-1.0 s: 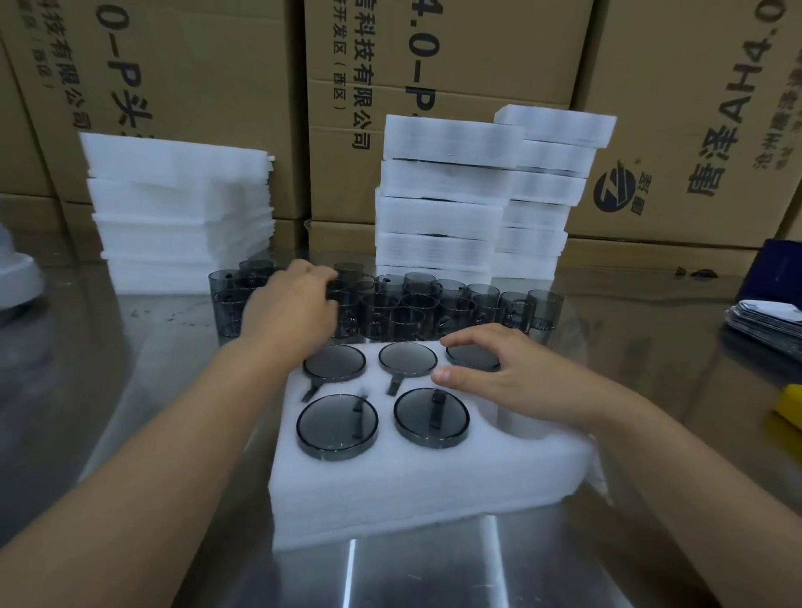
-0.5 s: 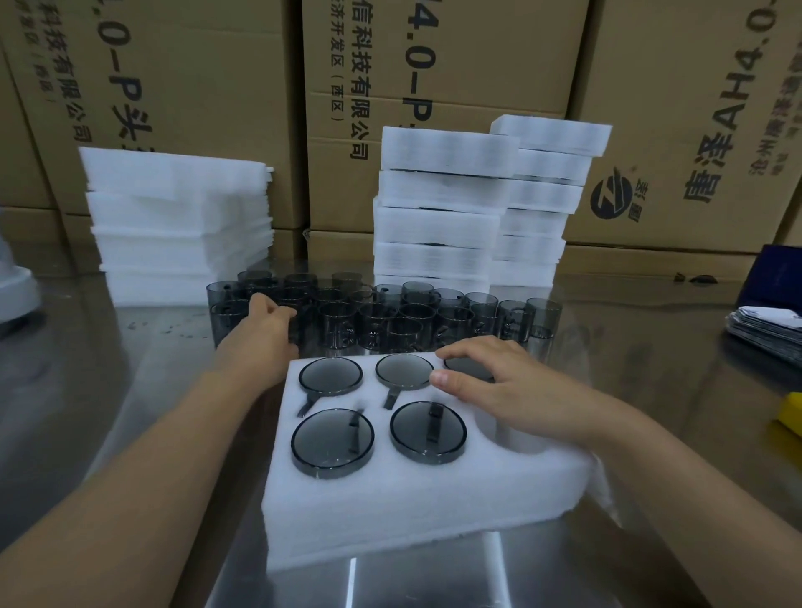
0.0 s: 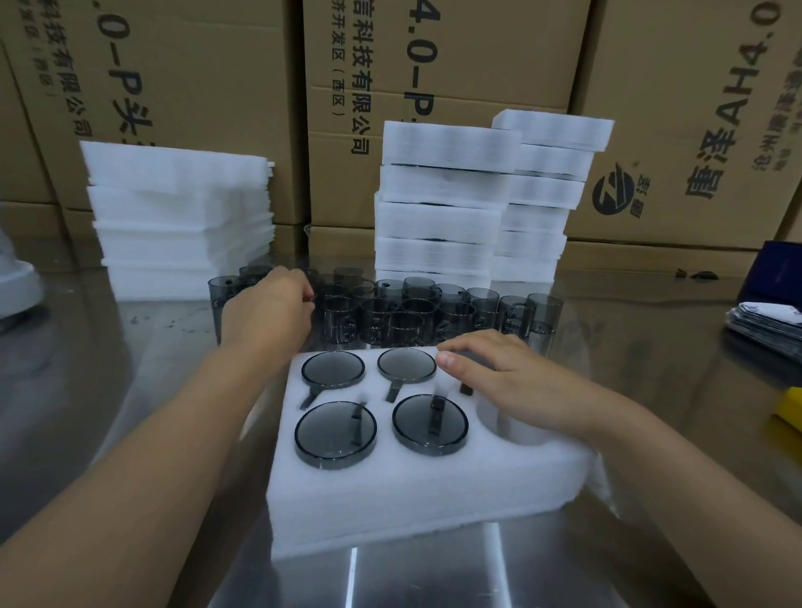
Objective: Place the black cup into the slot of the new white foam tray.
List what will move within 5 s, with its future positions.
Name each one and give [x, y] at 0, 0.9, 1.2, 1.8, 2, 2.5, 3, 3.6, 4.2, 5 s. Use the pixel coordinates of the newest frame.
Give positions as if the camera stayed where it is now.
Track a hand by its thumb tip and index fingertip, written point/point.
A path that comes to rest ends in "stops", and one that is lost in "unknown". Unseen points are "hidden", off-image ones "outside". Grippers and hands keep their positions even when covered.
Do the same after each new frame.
black translucent cup: [347, 326] [460, 335] [482, 339] [468, 340] [469, 339] [472, 333] [499, 368] [526, 409] [519, 414] [515, 416]
left hand: [308, 295]/[307, 294] [459, 351]/[460, 305] [459, 369]/[448, 262] [471, 393]/[474, 271] [472, 386]/[476, 273] [475, 374]/[472, 272] [486, 358]/[490, 346] [519, 427]/[514, 403] [515, 402]/[518, 398] [502, 418]/[501, 390]
right hand: [439, 353]/[425, 351] [469, 302]/[466, 318] [470, 317]/[467, 314] [462, 322]/[490, 312] [468, 306]/[496, 316] [468, 292]/[479, 315] [502, 327]/[500, 318] [502, 376]/[484, 371] [514, 377]/[495, 362] [518, 406]/[503, 398]

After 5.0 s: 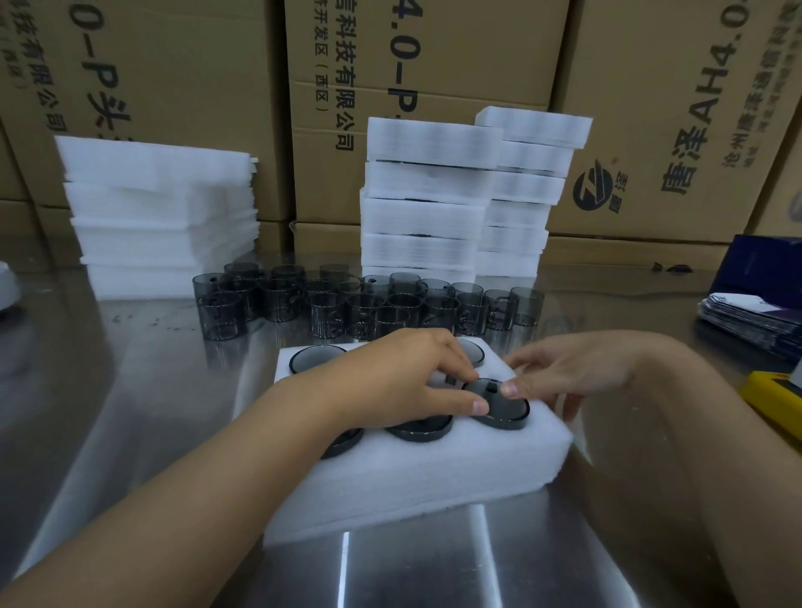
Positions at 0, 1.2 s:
white foam tray with cups: [414, 445] [440, 55]
left hand: [484, 406]/[484, 379] [391, 47]/[402, 34]
right hand: [500, 394]/[487, 388] [493, 64]/[481, 34]

